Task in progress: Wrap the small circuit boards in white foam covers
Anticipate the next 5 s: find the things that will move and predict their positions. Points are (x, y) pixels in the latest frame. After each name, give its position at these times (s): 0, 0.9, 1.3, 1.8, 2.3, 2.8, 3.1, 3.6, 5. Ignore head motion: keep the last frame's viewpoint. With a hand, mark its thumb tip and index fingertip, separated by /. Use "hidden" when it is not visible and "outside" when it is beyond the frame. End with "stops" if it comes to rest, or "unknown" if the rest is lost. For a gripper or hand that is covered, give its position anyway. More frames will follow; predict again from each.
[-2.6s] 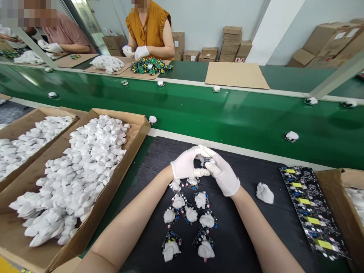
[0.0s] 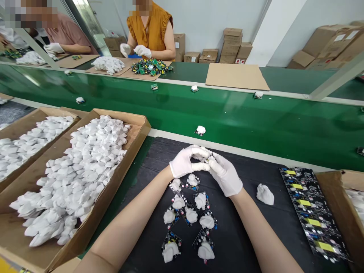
left hand: (211, 170)/(210, 158) (211, 169)/(211, 149) (212, 171)/(214, 153) (211, 170)/(213, 153) (210, 173)/(214, 154) (211, 173)/(214, 154) (212, 165)/(213, 151) (212, 169)/(212, 145) (212, 177)/(214, 155)
right hand: (209, 160)/(202, 148) (214, 153)/(211, 159) (211, 156)/(208, 168) (211, 156)/(208, 169) (212, 157)/(209, 168) (210, 156)/(207, 169) (213, 153)/(204, 164) (215, 153)/(207, 156) (211, 157)/(211, 167)

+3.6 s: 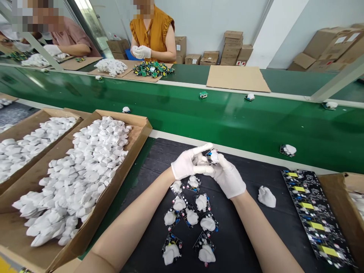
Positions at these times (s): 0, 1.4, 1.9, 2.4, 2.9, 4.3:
small circuit board with white foam cover: (213, 157) (209, 165) (208, 163) (207, 162) (207, 164) (207, 167)
left hand: (213, 171)/(213, 146) (212, 179)/(215, 157) (212, 177)/(215, 157) (212, 177)/(214, 157) (211, 178)/(214, 157) (211, 181)/(216, 160)
right hand: (216, 154)/(207, 158) (212, 158)/(212, 168) (211, 160)/(207, 166) (210, 161)/(205, 165) (208, 161)/(205, 165) (207, 163)/(207, 172)

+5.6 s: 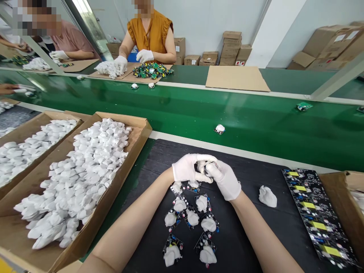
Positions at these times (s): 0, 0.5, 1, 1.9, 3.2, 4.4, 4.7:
small circuit board with white foam cover: (206, 168) (206, 162) (207, 163) (209, 162) (209, 164) (228, 143) (228, 143)
left hand: (211, 183)/(217, 161) (210, 177)/(214, 154) (211, 179)/(211, 158) (210, 175)/(215, 152) (212, 178)/(213, 159) (202, 155)/(204, 150) (200, 155)/(202, 151)
right hand: (206, 163)/(205, 171) (208, 162)/(205, 164) (210, 158)/(204, 164) (202, 165)/(208, 163) (206, 162)/(206, 166) (207, 162)/(212, 148) (191, 182)/(189, 175)

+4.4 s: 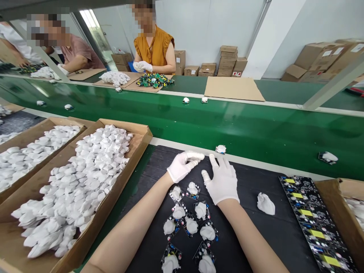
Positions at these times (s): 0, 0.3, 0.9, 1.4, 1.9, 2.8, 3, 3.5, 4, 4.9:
small circuit board with white foam cover: (193, 190) (193, 190) (195, 180) (200, 172) (207, 165) (203, 166) (201, 166) (203, 166) (207, 167) (206, 169)
left hand: (201, 162)/(203, 157) (199, 161)/(201, 157) (200, 162)/(203, 157) (201, 160)/(205, 158) (209, 177)/(212, 160) (207, 175)/(202, 161) (204, 174)/(203, 162) (203, 172)/(203, 164) (210, 177)/(212, 162) (208, 175)/(212, 162)
right hand: (206, 169)/(211, 155) (190, 189)/(188, 181) (193, 178)/(194, 178) (201, 175)/(196, 168) (208, 166)/(209, 162) (208, 164)/(210, 159) (204, 168)/(204, 163) (202, 169)/(206, 150) (206, 168)/(206, 158) (208, 166)/(204, 158)

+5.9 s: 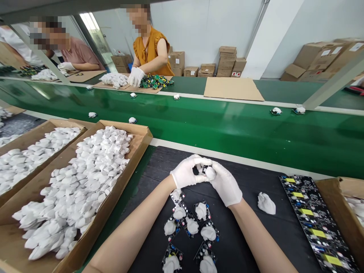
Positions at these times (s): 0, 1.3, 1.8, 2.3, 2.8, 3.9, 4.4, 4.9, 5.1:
left hand: (210, 179)/(212, 164) (211, 181)/(213, 164) (211, 182)/(214, 165) (211, 181)/(215, 167) (210, 181)/(214, 167) (210, 181)/(211, 163) (210, 187)/(213, 165) (208, 177)/(211, 163) (209, 176)/(211, 162)
right hand: (210, 163)/(205, 164) (206, 168)/(202, 162) (208, 167)/(205, 166) (208, 167)/(206, 166) (210, 167)/(208, 167) (205, 166)/(200, 160) (203, 169)/(201, 164) (204, 171)/(200, 163) (203, 168)/(200, 165)

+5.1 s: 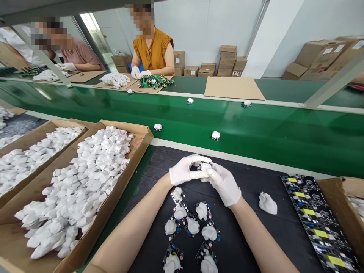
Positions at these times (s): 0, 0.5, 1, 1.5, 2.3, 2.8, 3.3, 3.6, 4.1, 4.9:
left hand: (209, 176)/(212, 162) (210, 178)/(214, 161) (211, 183)/(214, 164) (209, 181)/(212, 161) (209, 182)/(213, 162) (209, 180)/(212, 162) (211, 180)/(212, 162) (210, 180)/(208, 163) (209, 174)/(211, 161) (211, 179)/(210, 165)
right hand: (204, 168)/(200, 165) (214, 162)/(206, 168) (206, 167)/(202, 165) (208, 168)/(203, 165) (206, 169)/(202, 162) (206, 167)/(202, 161) (203, 168)/(201, 164) (207, 167)/(202, 165) (210, 165)/(204, 164) (202, 169)/(201, 167)

